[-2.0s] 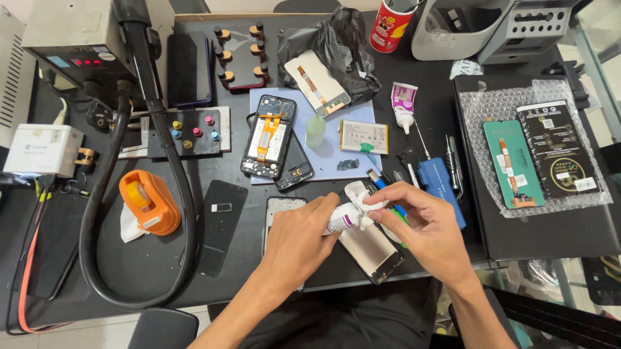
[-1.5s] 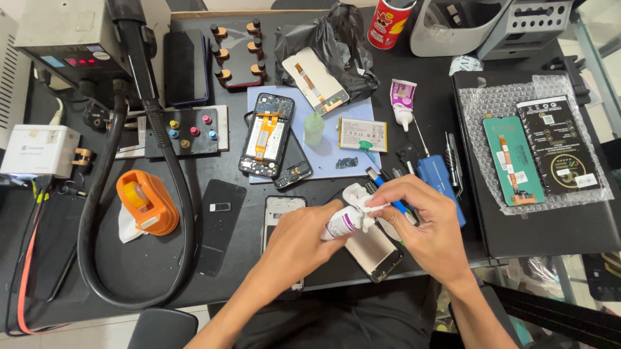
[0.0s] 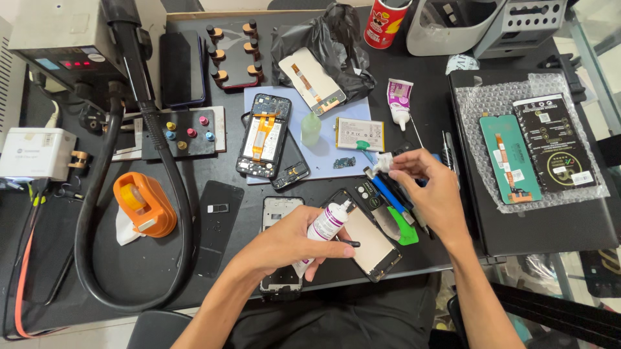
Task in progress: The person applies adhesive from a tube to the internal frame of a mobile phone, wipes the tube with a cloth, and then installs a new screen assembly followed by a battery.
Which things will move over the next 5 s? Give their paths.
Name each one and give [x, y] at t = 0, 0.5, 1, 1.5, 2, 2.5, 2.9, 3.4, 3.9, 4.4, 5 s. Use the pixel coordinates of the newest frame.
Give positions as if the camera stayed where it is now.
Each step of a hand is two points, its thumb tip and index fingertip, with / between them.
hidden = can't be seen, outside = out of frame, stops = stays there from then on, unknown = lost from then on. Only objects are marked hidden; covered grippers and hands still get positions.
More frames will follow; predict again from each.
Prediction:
white and purple glue tube: [323, 230] [321, 227] [324, 227] [335, 241] [337, 243] [337, 243] [337, 243] [337, 243] [324, 233] [310, 225] [344, 190]
small black glue cap: [351, 243] [351, 240] [386, 205] [393, 214] [393, 218] [392, 218] [393, 219] [390, 220] hidden hidden hidden
left hand: [348, 253]/[345, 249] [348, 249]/[343, 245] [357, 253]/[343, 250] [365, 267]/[353, 266] [367, 269]/[362, 264] [366, 269]/[356, 267] [366, 270]/[358, 266] [365, 270]/[362, 263] [327, 249]/[317, 235] [312, 235]/[307, 216] [273, 178]/[260, 138]
right hand: [392, 173]/[396, 162] [379, 213]/[392, 208] [393, 209]/[388, 198] [401, 220]/[402, 209] [399, 226]/[402, 213] [399, 225]/[402, 212] [399, 226]/[403, 213] [396, 228]/[401, 213] [349, 220]/[353, 220] [339, 222]/[348, 225] [389, 187]/[387, 202]

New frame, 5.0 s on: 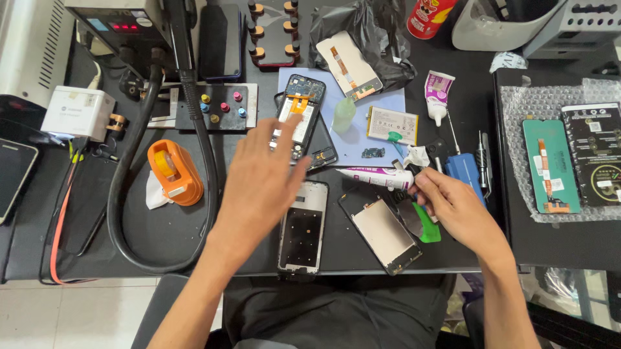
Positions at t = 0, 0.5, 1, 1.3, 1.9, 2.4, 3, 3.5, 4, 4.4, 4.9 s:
black and silver phone frame: [303, 229] [303, 229] [302, 222] [300, 221] [335, 235] [348, 212] [365, 163] [337, 190] [328, 216] [340, 219] [342, 212]
left hand: [305, 159]/[297, 117] [306, 188]/[276, 157] [325, 237]/[290, 196] [314, 240]/[285, 199] [323, 279]/[324, 213] [323, 244]/[397, 210] [316, 181]/[299, 160] [300, 211]/[331, 122] [281, 228]/[327, 150] [296, 230]/[332, 151] [313, 229]/[342, 151]
right hand: [419, 180]/[414, 196] [411, 193]/[417, 185] [401, 191]/[406, 184] [397, 199]/[398, 201] [419, 186]/[430, 208] [404, 187]/[362, 201] [419, 166]/[368, 167] [402, 191]/[346, 198] [378, 212]/[350, 212] [375, 217]/[351, 214] [370, 205]/[358, 207]

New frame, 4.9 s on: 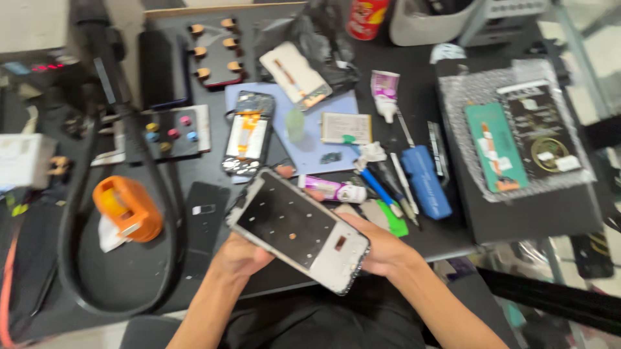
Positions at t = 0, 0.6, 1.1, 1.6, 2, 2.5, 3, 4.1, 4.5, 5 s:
black and silver phone frame: [298, 231] [382, 205] [405, 199] [408, 194] [416, 184] [330, 169] [283, 170] [300, 185] [294, 186] [292, 188]
replacement screen with green backing: [495, 148] [495, 148] [477, 147] [487, 152] [477, 147] [467, 116] [393, 158] [331, 184] [324, 188] [321, 191]
left hand: [265, 255]/[291, 169] [367, 227]/[374, 153] [393, 220]/[396, 147] [395, 211]/[398, 141] [407, 200]/[405, 136] [314, 189]/[307, 119] [272, 197]/[260, 118] [310, 218]/[311, 170] [311, 222]/[310, 155] [312, 226]/[311, 147]
right hand: [333, 215]/[322, 218] [486, 149]/[520, 146] [457, 169]/[510, 144] [459, 167]/[506, 149] [497, 144]/[493, 150] [501, 122]/[456, 110] [393, 216]/[430, 130] [339, 238]/[336, 186] [334, 242]/[328, 190] [331, 245]/[326, 193]

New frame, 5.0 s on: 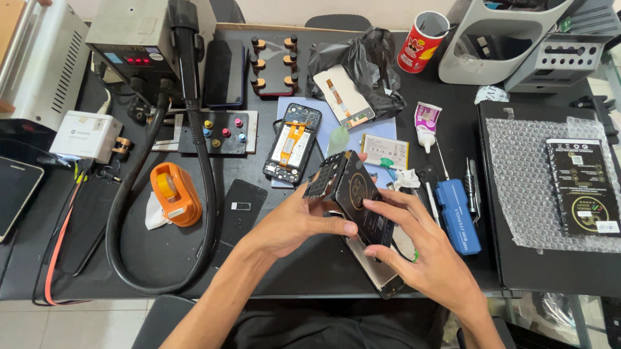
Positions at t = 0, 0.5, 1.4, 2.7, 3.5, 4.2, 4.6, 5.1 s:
black and silver phone frame: [339, 194] [339, 194] [367, 225] [348, 211] [348, 210] [351, 206] [365, 219] [371, 220]
replacement screen with green backing: [365, 202] [365, 201] [440, 204] [372, 215] [371, 214] [368, 211] [368, 216] [373, 218]
left hand: [354, 232]/[360, 159] [352, 232]/[359, 159] [369, 259]/[379, 166] [364, 251]/[369, 168] [362, 246]/[371, 165] [360, 234]/[368, 169] [331, 189]/[364, 166] [328, 188]/[373, 176]
right hand: [366, 255]/[369, 204] [366, 255]/[368, 204] [453, 251]/[444, 178] [373, 269]/[377, 213] [371, 269]/[371, 213] [369, 267]/[367, 210] [403, 286]/[404, 199] [411, 249]/[414, 231]

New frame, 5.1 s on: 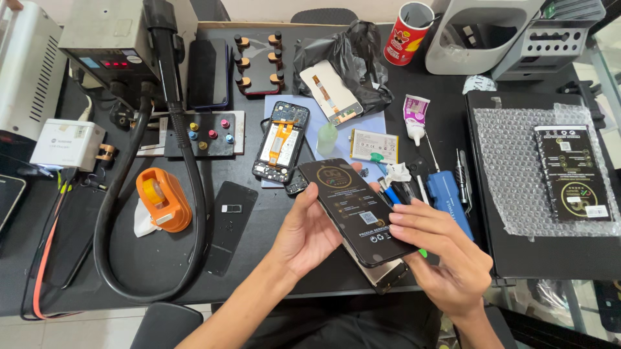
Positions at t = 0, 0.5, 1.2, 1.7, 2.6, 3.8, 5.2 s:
black and silver phone frame: [357, 214] [355, 215] [324, 222] [324, 226] [355, 254] [348, 257] [381, 270]
replacement screen with green backing: [359, 212] [357, 213] [326, 219] [325, 223] [356, 252] [348, 255] [393, 275]
left hand: [312, 184]/[358, 169] [316, 182]/[362, 171] [309, 192]/[326, 188] [310, 195]/[329, 190] [342, 228]/[365, 211] [339, 244]/[377, 201] [362, 297]/[365, 289]
right hand: [399, 241]/[401, 223] [405, 238]/[401, 226] [359, 265]/[356, 246] [363, 265]/[353, 251] [367, 307]/[357, 294] [389, 294]/[397, 287] [440, 260]/[474, 168]

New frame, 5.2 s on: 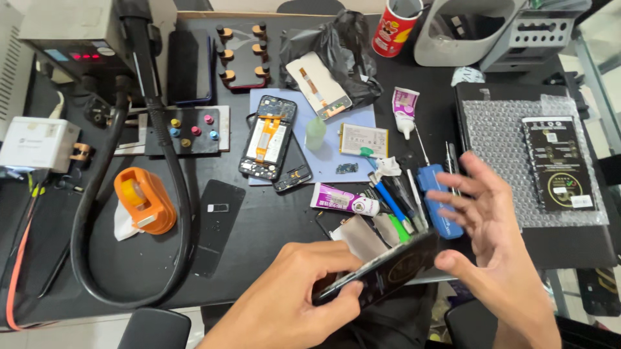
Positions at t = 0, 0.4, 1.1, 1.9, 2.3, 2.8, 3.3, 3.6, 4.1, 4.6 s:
black and silver phone frame: [375, 267] [375, 283] [373, 237] [363, 214] [357, 237] [356, 242] [354, 243] [355, 240] [356, 249] [358, 228]
replacement screen with green backing: [386, 271] [381, 290] [380, 239] hidden hidden hidden hidden hidden hidden hidden
left hand: [356, 296]/[359, 286] [349, 314]/[367, 291] [354, 277]/[355, 250] [340, 225]/[333, 206] [351, 216]/[359, 206] [344, 210]/[351, 195] [345, 231]/[349, 183] [345, 228]/[351, 185] [351, 210]/[359, 207] [347, 205]/[353, 191]
right hand: [433, 254]/[465, 159] [402, 295]/[396, 262] [383, 247]/[420, 186] [378, 207]/[364, 191] [370, 218]/[353, 197] [363, 218]/[351, 202] [362, 227]/[352, 202] [362, 216]/[353, 206] [366, 201]/[368, 195] [340, 244]/[345, 240]

